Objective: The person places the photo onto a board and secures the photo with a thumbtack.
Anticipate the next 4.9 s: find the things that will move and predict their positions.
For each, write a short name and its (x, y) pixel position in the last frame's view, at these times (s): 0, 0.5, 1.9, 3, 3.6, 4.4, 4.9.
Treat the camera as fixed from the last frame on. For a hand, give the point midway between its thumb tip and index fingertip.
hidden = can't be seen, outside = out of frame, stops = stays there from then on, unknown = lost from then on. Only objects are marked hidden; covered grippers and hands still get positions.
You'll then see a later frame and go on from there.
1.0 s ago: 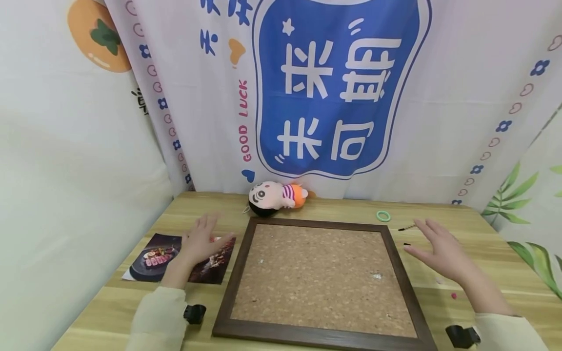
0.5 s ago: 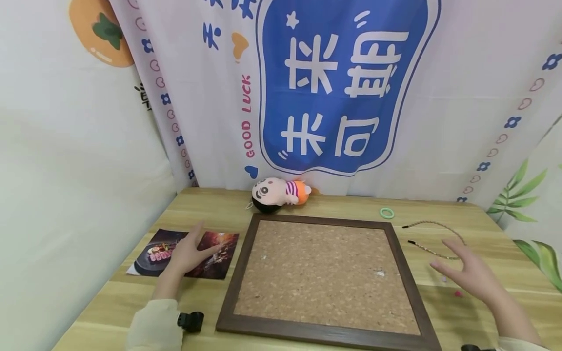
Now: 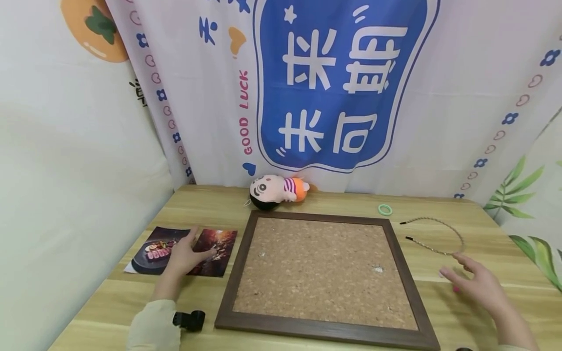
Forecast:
red autumn landscape photo: (212, 252) (214, 253) (212, 249) (246, 216) (290, 217) (343, 236) (359, 243)
bright pink thumbtack: (456, 289) hidden hidden (433, 236) (409, 218) (381, 213) (372, 212)
left hand: (199, 237) (197, 243) (191, 238) (226, 207) (268, 210) (321, 226) (337, 233)
right hand: (440, 261) (436, 271) (447, 288) (423, 235) (396, 217) (369, 214) (361, 211)

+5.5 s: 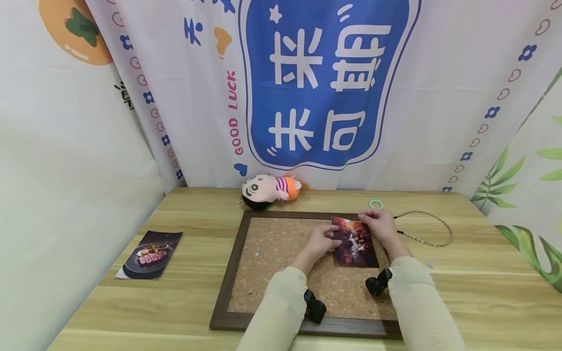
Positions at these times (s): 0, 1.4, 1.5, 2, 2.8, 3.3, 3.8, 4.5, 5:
bright pink thumbtack: (360, 215) (361, 221) (361, 221) (359, 221) (354, 224) stops
right hand: (351, 214) (353, 221) (352, 221) (351, 220) (346, 223) (346, 224) (346, 226) (345, 226) (346, 216)

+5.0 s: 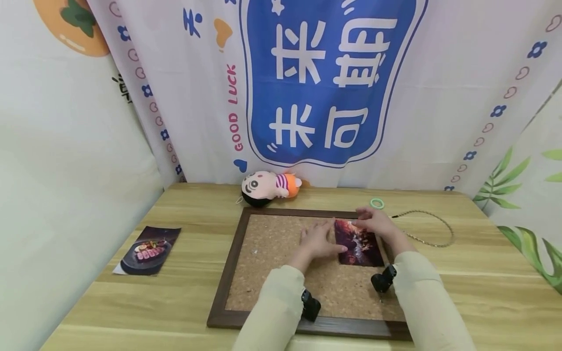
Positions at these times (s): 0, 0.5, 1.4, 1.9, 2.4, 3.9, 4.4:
dark photo of a plate of food: (148, 251) (148, 251) (148, 251) (148, 251) (151, 252) (171, 243) (202, 228)
pale lavender thumbtack: (431, 266) (431, 266) (431, 266) (431, 266) (431, 266) (426, 238) (397, 213)
left hand: (332, 230) (289, 203) (173, 218) (143, 240) (141, 245) (152, 233) (182, 219)
right hand: (346, 215) (366, 198) (419, 237) (421, 261) (421, 264) (416, 234) (388, 211)

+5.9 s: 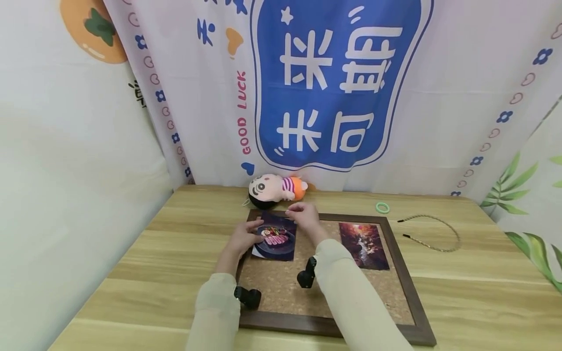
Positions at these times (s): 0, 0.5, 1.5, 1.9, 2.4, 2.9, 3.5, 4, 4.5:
pale lavender thumbtack: (287, 211) (278, 218) (278, 220) (276, 222) (277, 223) (277, 222) (277, 222) (277, 222) hidden
right hand: (279, 211) (271, 217) (270, 219) stops

